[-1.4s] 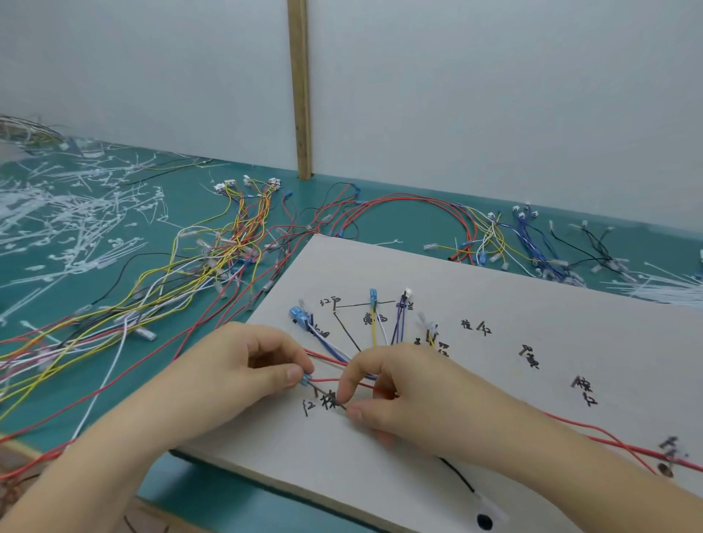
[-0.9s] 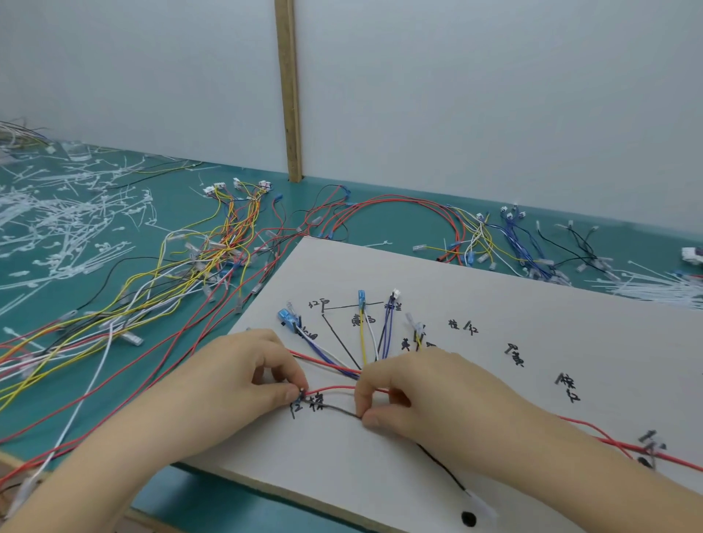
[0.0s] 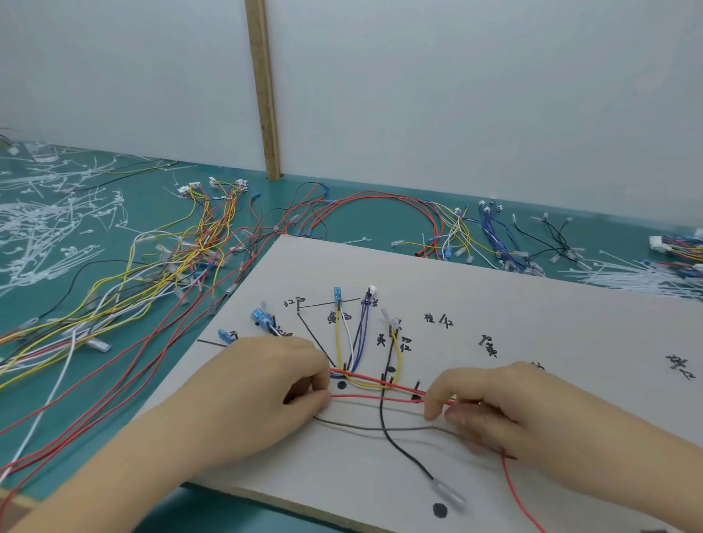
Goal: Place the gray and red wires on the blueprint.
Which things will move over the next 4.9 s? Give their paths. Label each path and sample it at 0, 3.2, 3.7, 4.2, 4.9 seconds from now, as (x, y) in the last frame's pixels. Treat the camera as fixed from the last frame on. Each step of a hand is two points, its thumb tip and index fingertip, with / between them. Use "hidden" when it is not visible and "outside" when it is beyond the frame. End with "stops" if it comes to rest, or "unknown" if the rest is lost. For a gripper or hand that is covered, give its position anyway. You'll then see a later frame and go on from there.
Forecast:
gray and red wires with blue connector: (379, 400) (450, 391) (483, 384) (485, 370) (464, 448)
left hand: (336, 392)/(319, 398) (388, 464)/(347, 379) (396, 478)/(369, 365) (402, 447)/(352, 378) (407, 498)/(393, 340)
right hand: (432, 402)/(416, 415) (506, 432)/(481, 406) unknown

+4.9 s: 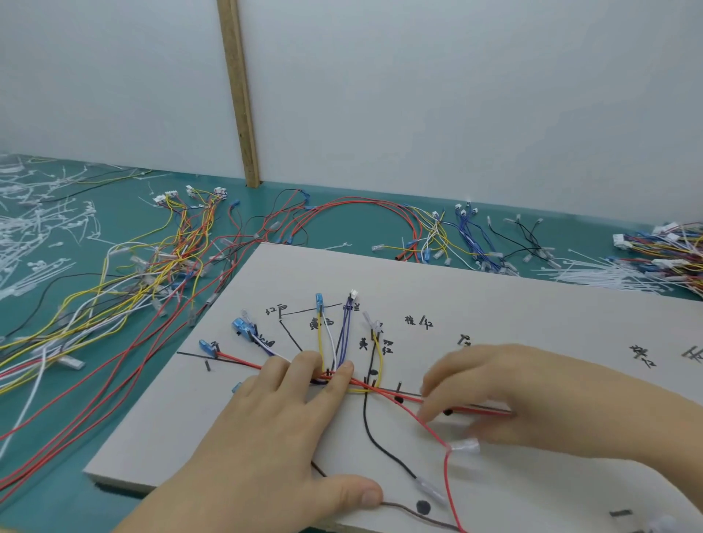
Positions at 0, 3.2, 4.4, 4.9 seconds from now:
gray and red wires with blue connector: (445, 445) (480, 414) (514, 412) (513, 412)
left hand: (391, 497)/(375, 344) (451, 473)/(432, 440) (472, 499)/(433, 436) (477, 504)/(431, 434)
right hand: (450, 428)/(404, 422) (505, 405)/(501, 418) (588, 403)/(636, 415) (578, 371)/(569, 356)

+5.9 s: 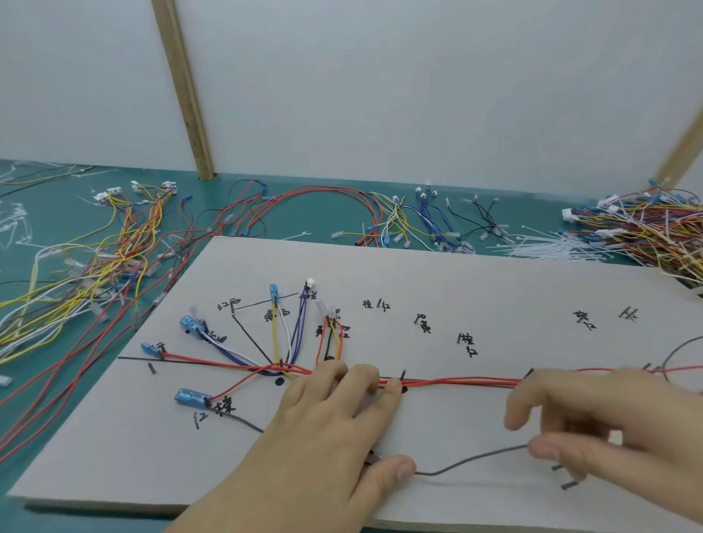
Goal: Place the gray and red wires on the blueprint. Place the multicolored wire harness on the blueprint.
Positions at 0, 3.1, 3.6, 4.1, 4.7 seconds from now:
gray and red wires with blue connector: (461, 381) (329, 350) stops
left hand: (405, 456)/(388, 405) (267, 339)/(332, 292) (133, 196)/(155, 185) unknown

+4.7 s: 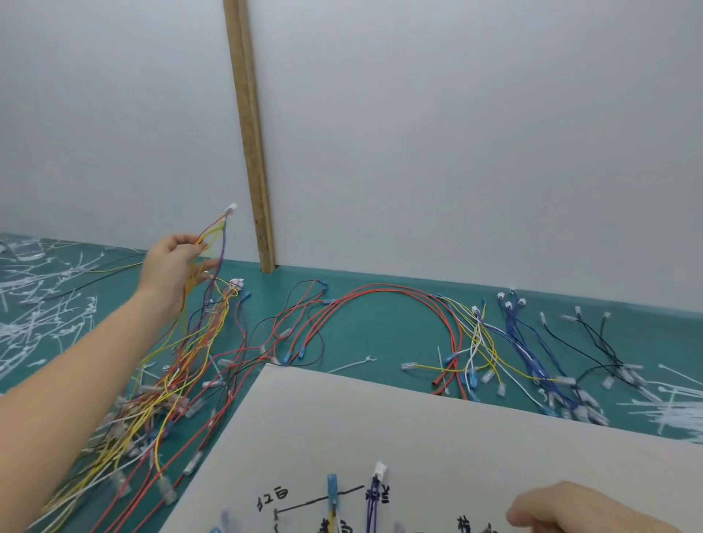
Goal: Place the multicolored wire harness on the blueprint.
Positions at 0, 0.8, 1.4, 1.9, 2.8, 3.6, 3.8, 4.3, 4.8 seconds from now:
multicolored wire harness with white connector: hidden (354, 411) (319, 415) (324, 392) (310, 414) outside outside hidden (387, 488)
multicolored wire harness with white connector: hidden (366, 383) (306, 318) (285, 323) hidden hidden hidden hidden hidden

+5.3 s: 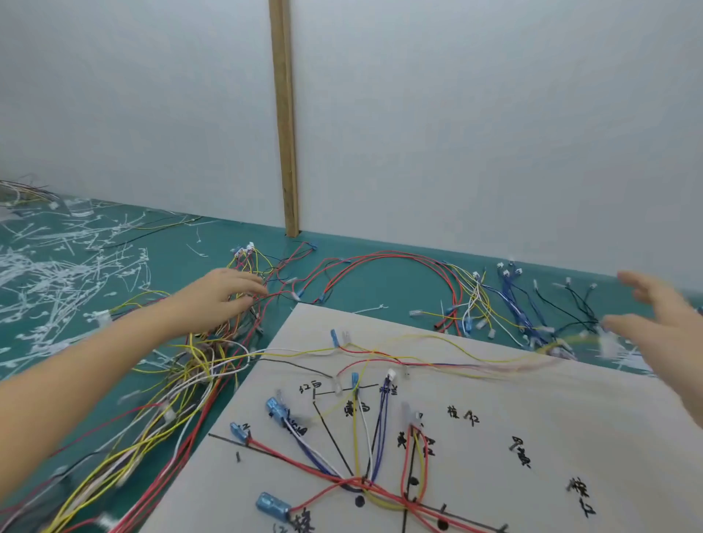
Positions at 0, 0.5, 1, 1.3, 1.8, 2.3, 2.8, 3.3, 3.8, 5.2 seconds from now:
multicolored wire harness with white connector: (428, 357) (408, 363) (329, 256) (338, 291) (332, 302) (308, 321) (359, 262) (358, 259) (452, 235) (553, 291)
left hand: (252, 297)/(267, 291) (247, 331)/(263, 313) (257, 328)/(259, 304) (240, 317)/(273, 309) (262, 331)/(243, 362) (253, 324)/(233, 354) (258, 355)/(279, 367) (276, 377)/(295, 374) (244, 379)/(232, 399) (177, 441)/(171, 441)
right hand: (592, 305)/(588, 263) (270, 366)/(274, 339) (339, 250)/(335, 263) (357, 287)/(344, 291) (355, 291)/(347, 302) (324, 318)/(317, 324) (377, 259)/(372, 262) (376, 254)/(371, 253) (478, 220)/(474, 218) (587, 220)/(588, 219)

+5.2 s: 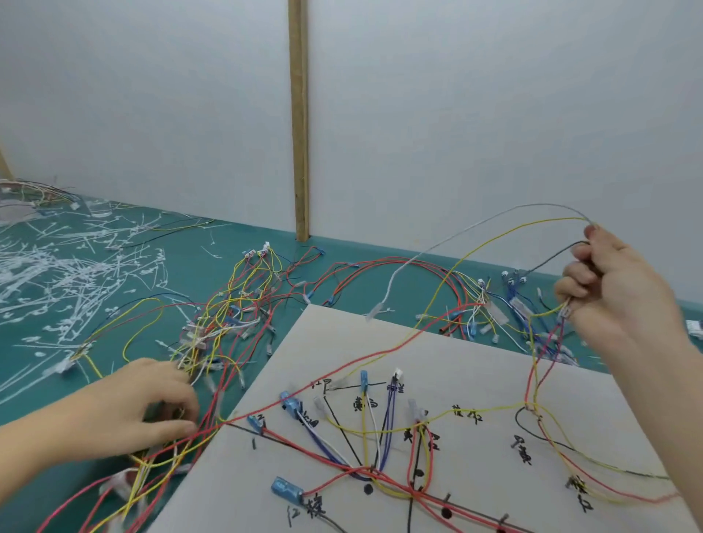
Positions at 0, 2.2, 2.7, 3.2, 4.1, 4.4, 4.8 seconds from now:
multicolored wire harness with white connector: (555, 297) (571, 287) (598, 373) (654, 361) (612, 221) (585, 279) (580, 283)
left hand: (197, 429)/(191, 429) (447, 277)/(463, 258) (534, 347)/(537, 350) (652, 347)/(656, 359) (534, 227)/(540, 229) (519, 241)/(549, 237) (538, 246)/(564, 244)
right hand: (587, 231)/(588, 230) (562, 280)/(541, 259) (702, 499)/(666, 443) (701, 409)/outside outside/(697, 212) (660, 287)/(680, 325) (605, 244)/(603, 245)

